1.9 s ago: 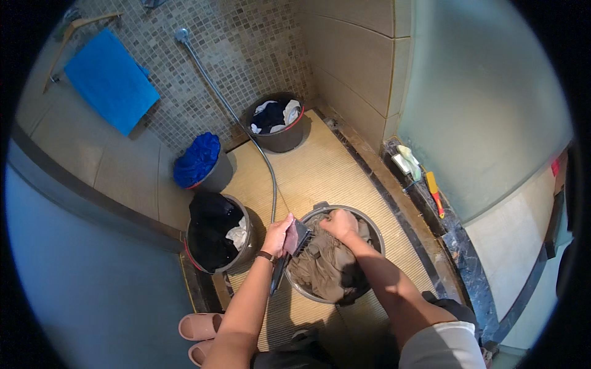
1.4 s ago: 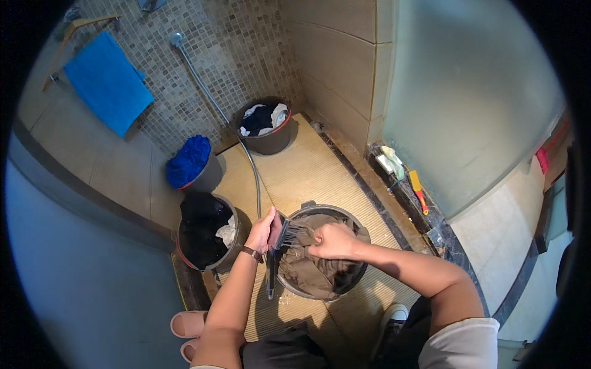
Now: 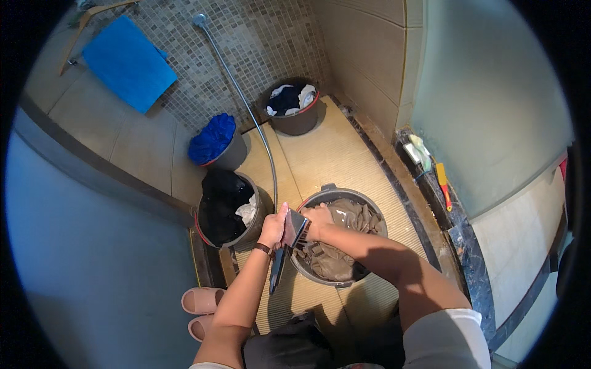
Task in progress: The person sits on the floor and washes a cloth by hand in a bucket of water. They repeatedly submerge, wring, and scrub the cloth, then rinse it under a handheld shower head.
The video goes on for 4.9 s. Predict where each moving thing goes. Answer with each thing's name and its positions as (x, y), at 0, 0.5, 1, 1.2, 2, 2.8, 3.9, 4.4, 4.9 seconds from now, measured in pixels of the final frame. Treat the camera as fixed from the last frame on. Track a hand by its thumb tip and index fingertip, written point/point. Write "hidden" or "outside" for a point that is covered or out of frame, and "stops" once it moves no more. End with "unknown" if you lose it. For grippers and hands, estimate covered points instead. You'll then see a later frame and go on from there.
chrome handheld shower head with hose: (293, 232) (305, 225) (315, 230) (316, 224) (301, 222) (298, 219) (307, 228) (300, 230) (311, 226)
brown cloth garment: (337, 244) (339, 238) (352, 246) (347, 235) (340, 237) (336, 229) (337, 231) (336, 243) (343, 232)
left hand: (286, 203)/(288, 224) (296, 195)/(300, 216) (309, 198)/(311, 220) (304, 195)/(307, 215) (290, 194)/(294, 215) (282, 189)/(291, 210) (295, 199)/(299, 222) (287, 200)/(294, 221) (297, 200)/(304, 219)
right hand: (308, 236)/(307, 219) (345, 227)/(344, 211) (345, 265)/(338, 251) (336, 255)/(331, 242) (315, 229)/(321, 202) (334, 214)/(348, 207) (339, 203)/(345, 202) (315, 209)/(317, 194) (354, 239)/(361, 235)

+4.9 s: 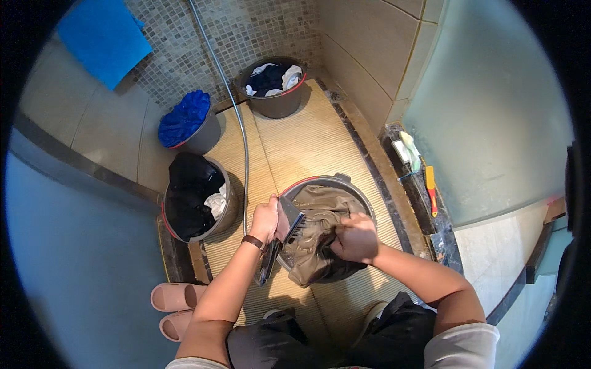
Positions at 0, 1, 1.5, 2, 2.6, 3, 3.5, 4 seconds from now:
brown cloth garment: (322, 233) (325, 236) (332, 249) (319, 236) (337, 238) (337, 237) (326, 218) (316, 222)
left hand: (273, 193)/(279, 214) (261, 198)/(270, 217) (280, 202)/(284, 224) (269, 202)/(276, 223) (266, 197)/(273, 217) (270, 197)/(277, 217) (262, 185)/(265, 204) (260, 187)/(263, 204)
right hand: (334, 242)/(341, 237) (300, 221)/(302, 207) (317, 248)/(318, 229) (303, 201)/(311, 198) (340, 251)/(347, 237) (320, 264)/(325, 251) (304, 245)/(309, 232) (330, 205)/(328, 175)

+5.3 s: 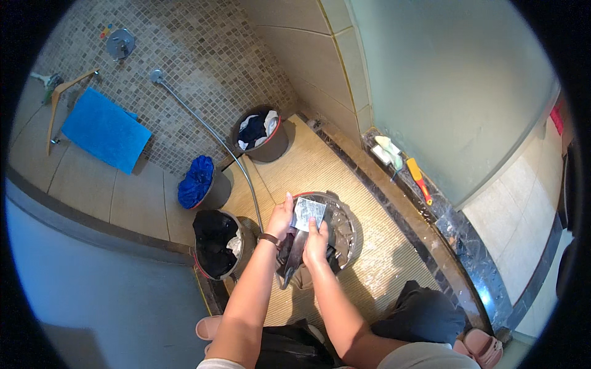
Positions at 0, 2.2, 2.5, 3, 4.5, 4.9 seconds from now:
chrome handheld shower head with hose: (306, 220) (346, 214) (349, 213) (354, 212) (357, 226) (355, 225)
brown cloth garment: (314, 247) (330, 220) (331, 220) (334, 217) (338, 223) (336, 223)
grey bucket with red handle: (315, 236) (346, 214) (352, 213) (358, 211) (359, 208) (358, 206)
left hand: (290, 194)/(298, 211) (302, 227)/(300, 221) (306, 229)/(308, 221) (311, 229)/(313, 221) (325, 229)/(323, 227) (325, 228)/(322, 227)
right hand: (310, 218)/(309, 215) (356, 207)/(352, 206) (357, 208)/(353, 206) (363, 207)/(358, 205) (368, 220)/(364, 225) (365, 222)/(362, 227)

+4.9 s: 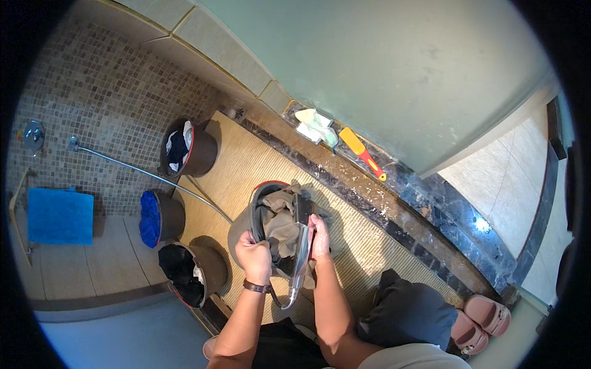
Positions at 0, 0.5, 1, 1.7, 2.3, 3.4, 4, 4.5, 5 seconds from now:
chrome handheld shower head with hose: (303, 222) (303, 221) (303, 221) (303, 220) (295, 223) (254, 224) (225, 261) (233, 253) (237, 254)
brown cloth garment: (284, 223) (284, 223) (284, 222) (284, 221) (278, 228) (321, 224) (281, 243) (281, 243) (272, 248)
grey bucket with red handle: (273, 230) (273, 230) (273, 230) (273, 229) (266, 237) (280, 234) (278, 245) (266, 249) (266, 249)
left hand: (264, 242)/(259, 245) (265, 241)/(259, 245) (265, 240)/(258, 245) (265, 238)/(257, 243) (259, 247)/(248, 249) (252, 253)/(247, 236) (250, 265)/(254, 260) (226, 254)/(231, 259) (231, 244)/(240, 245)
right hand: (314, 215)/(312, 221) (315, 213)/(313, 221) (315, 214)/(313, 221) (315, 214)/(313, 222) (303, 219)/(302, 223) (260, 219)/(271, 216) (225, 257)/(236, 255) (236, 249)/(237, 253) (274, 230)/(285, 225)

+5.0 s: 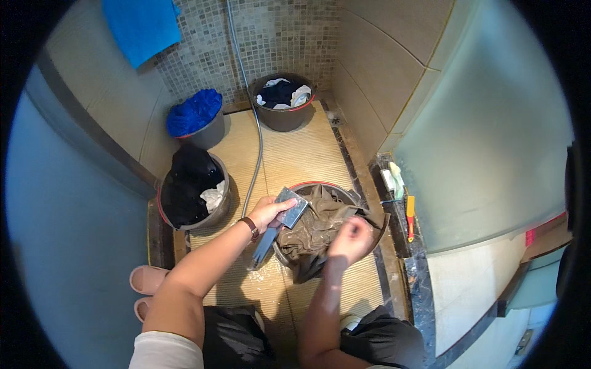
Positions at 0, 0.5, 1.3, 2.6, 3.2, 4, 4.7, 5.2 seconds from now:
chrome handheld shower head with hose: (287, 212) (295, 214) (303, 217) (310, 217) stops
left hand: (294, 201)/(295, 208) (302, 202)/(301, 208) (308, 200)/(303, 211) (315, 203)/(299, 212) stops
right hand: (348, 219)/(355, 221) (342, 223)/(342, 218) (323, 216)/(333, 196) (323, 224)/(331, 198) (322, 223)/(331, 198) unknown

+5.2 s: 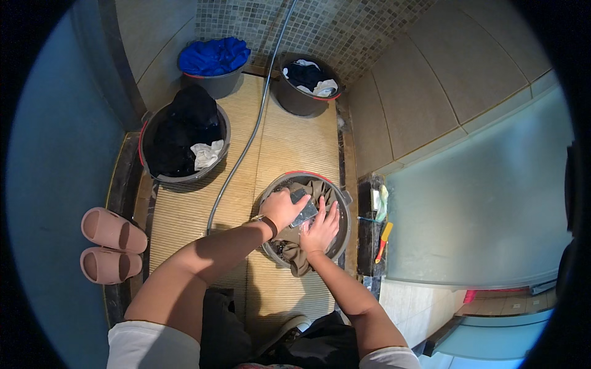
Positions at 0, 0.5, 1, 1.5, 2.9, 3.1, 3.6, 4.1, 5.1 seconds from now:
chrome handheld shower head with hose: (299, 209) (299, 209) (299, 209) (299, 210) (298, 209) (297, 206) (289, 210) (291, 208) (288, 216)
brown cloth garment: (300, 228) (300, 229) (300, 228) hidden (301, 231) (303, 228) (307, 231) (307, 227) (301, 240)
left hand: (308, 198)/(285, 199) (307, 197)/(285, 198) (307, 197)/(285, 199) (307, 197)/(286, 199) (306, 196)/(285, 197) (305, 191)/(286, 198) (294, 189)/(280, 208) (294, 188)/(281, 203) (291, 194)/(280, 212)

